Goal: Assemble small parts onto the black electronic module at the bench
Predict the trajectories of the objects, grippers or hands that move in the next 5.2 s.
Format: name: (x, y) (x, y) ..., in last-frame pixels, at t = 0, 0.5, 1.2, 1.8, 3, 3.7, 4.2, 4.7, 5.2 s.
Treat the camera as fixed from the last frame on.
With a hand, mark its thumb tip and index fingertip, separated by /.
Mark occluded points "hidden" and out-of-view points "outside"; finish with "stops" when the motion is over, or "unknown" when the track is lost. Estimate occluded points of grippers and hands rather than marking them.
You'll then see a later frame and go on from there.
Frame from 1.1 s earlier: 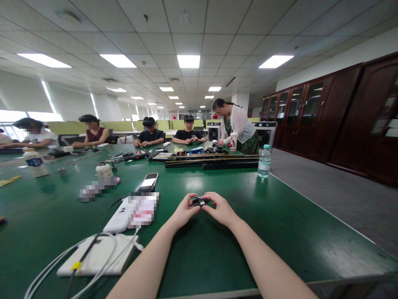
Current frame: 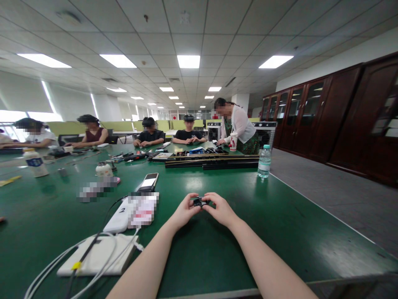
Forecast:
small black and silver part: (203, 203) (203, 202) (203, 202) (204, 199) (216, 189) (219, 188) (216, 190) (208, 195) (203, 199)
right hand: (204, 206)/(201, 202) (204, 207)/(201, 201) (204, 206)/(201, 201) (206, 202)/(202, 198) (217, 193)/(214, 186) (220, 191)/(216, 183) (217, 193)/(213, 188) (209, 198)/(207, 193) (205, 202)/(202, 197)

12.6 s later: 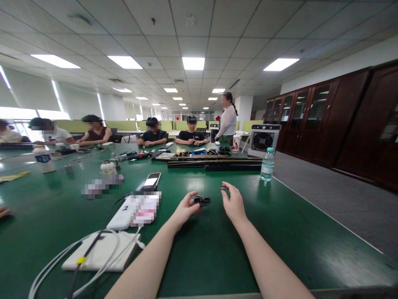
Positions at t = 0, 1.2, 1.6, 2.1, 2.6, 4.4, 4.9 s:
small black and silver part: (223, 188) (206, 200) (205, 204) stops
right hand: (224, 191)/(221, 184) (206, 204)/(203, 198) (206, 208)/(202, 203) (206, 210)/(202, 204) (208, 208)/(205, 197) stops

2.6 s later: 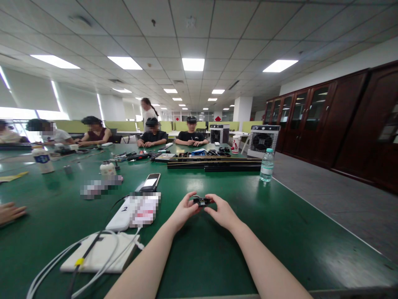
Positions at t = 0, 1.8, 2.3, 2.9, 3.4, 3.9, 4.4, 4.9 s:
small black and silver part: (203, 203) (204, 204) (204, 203) (204, 204) (204, 204) (205, 204) (205, 203) (211, 197)
right hand: (207, 209)/(205, 198) (208, 206)/(205, 196) (208, 206)/(205, 196) (208, 207)/(205, 196) (205, 208)/(202, 203) (206, 208)/(202, 202) (206, 207)/(203, 202) (211, 200)/(208, 195)

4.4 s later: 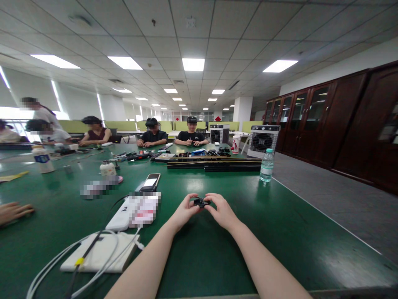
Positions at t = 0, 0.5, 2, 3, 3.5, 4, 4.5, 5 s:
black electronic module: (200, 203) (201, 202) (201, 202) (200, 204) (200, 205) (201, 210) stops
small black and silver part: (205, 203) (211, 197) (216, 193) (204, 205) (204, 207) (204, 212) stops
right hand: (206, 207)/(203, 202) (211, 200)/(208, 195) (217, 196)/(215, 188) (205, 209)/(202, 204) (206, 211)/(201, 204) (209, 216)/(204, 202) (206, 217)/(202, 208) (206, 215)/(202, 211)

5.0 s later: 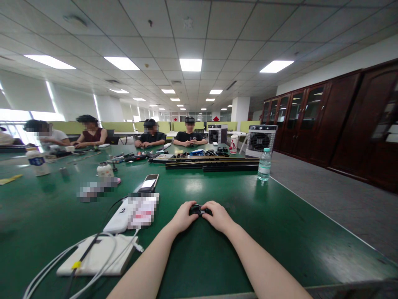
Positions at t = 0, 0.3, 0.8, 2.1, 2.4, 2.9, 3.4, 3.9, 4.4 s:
small black and silver part: (203, 212) (203, 210) (209, 203) (214, 198) (207, 205) (202, 212) stops
right hand: (204, 215)/(201, 211) (204, 214)/(201, 210) (210, 205)/(206, 201) (215, 201)/(212, 196) (207, 208)/(204, 203) (203, 215)/(200, 211) (204, 216)/(199, 210) (207, 215)/(202, 204) (207, 215)/(202, 204)

